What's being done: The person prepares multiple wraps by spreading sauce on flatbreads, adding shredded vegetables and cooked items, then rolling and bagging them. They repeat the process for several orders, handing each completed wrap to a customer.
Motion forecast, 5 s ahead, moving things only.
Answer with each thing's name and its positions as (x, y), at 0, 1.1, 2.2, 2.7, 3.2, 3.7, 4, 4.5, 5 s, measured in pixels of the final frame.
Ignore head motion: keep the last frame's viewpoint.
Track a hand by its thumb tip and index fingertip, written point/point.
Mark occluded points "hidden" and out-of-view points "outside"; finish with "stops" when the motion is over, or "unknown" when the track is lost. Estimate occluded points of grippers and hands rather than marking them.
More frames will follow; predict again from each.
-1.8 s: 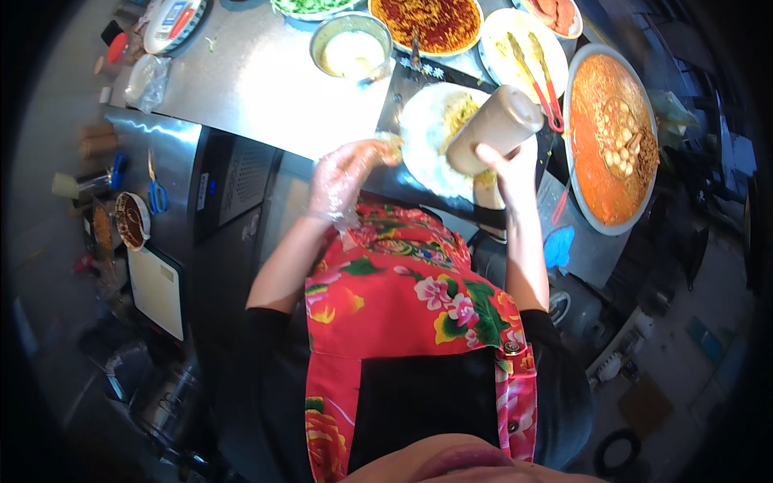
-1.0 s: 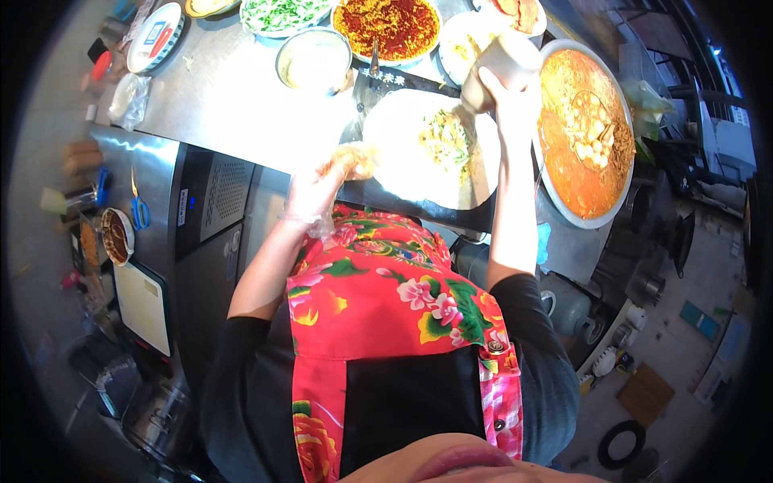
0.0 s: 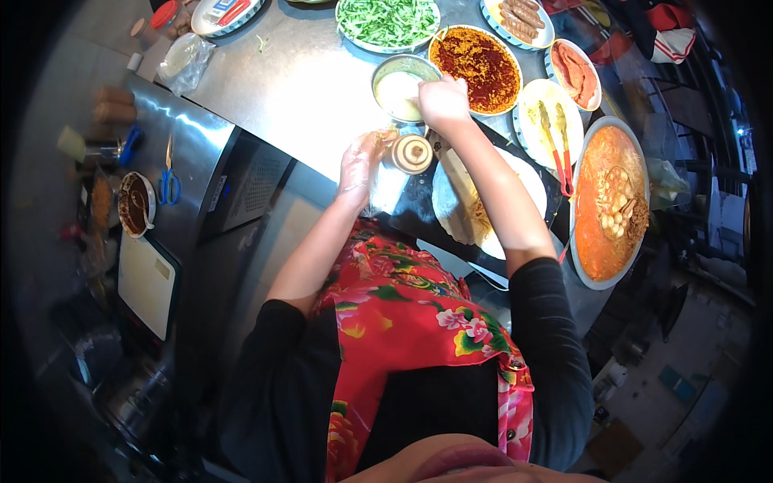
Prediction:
white soup spoon: (415, 101) (506, 188) (516, 160) (419, 108) (419, 108) (419, 108) (419, 108) hidden hidden
red-handled metal tongs: (557, 147) (557, 147) (557, 147) (554, 127) (536, 102) (544, 117) (538, 196) (519, 223) (494, 218)
left hand: (371, 136)/(381, 131) (322, 126)/(331, 122) (322, 123)/(334, 120) (280, 161)/(291, 154) (296, 153)/(307, 148) (293, 161)/(302, 155) (350, 184)/(359, 180) (471, 227)/(473, 217) (440, 164)/(449, 151)
right hand: (425, 97)/(430, 100) (514, 212)/(509, 205) (521, 187)/(524, 177) (554, 137)/(566, 130) (535, 117)/(543, 100) (543, 130)/(548, 118) (538, 218)/(545, 199) (521, 234)/(529, 210) (508, 243)/(514, 216)

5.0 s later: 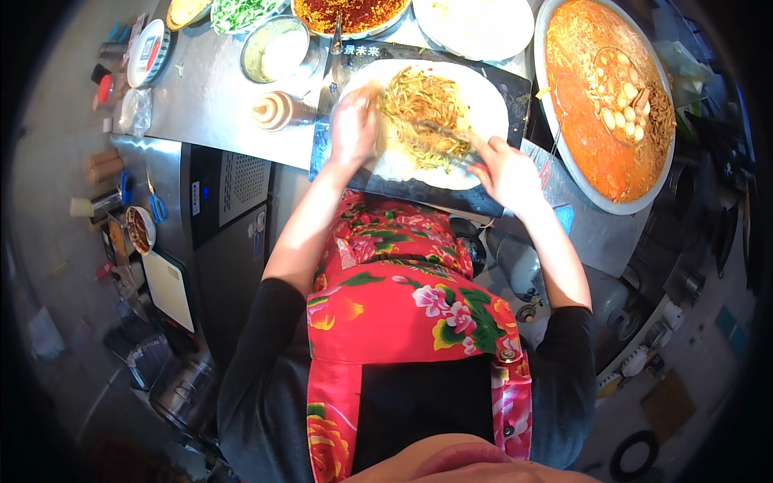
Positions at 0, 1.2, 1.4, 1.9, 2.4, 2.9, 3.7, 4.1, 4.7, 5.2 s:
red-handled metal tongs: (453, 145) (462, 165) (460, 143) (498, 11) (504, 15) stops
white flatbread wrap with shredded vegetable filling: (423, 123) (423, 123) (423, 123) (423, 123) (421, 119) (424, 94) (428, 91) (419, 102) (401, 107) (375, 108)
left hand: (371, 103)/(378, 85) (382, 115)/(383, 101) (389, 125)/(389, 112) (406, 170)/(408, 161) (408, 187)/(405, 173) (424, 100)/(426, 95) (436, 131)/(444, 106) (439, 144)/(436, 123) (426, 146)/(424, 120) (379, 132)/(370, 114)
right hand: (480, 171)/(480, 138) (494, 182)/(475, 146) (496, 165)/(480, 140) (507, 30)/(515, 7) (440, 183)/(441, 178) (446, 105)/(448, 99) (501, 88)/(506, 85) (419, 111)/(421, 98) (444, 96)/(398, 94) (421, 113)/(379, 94)

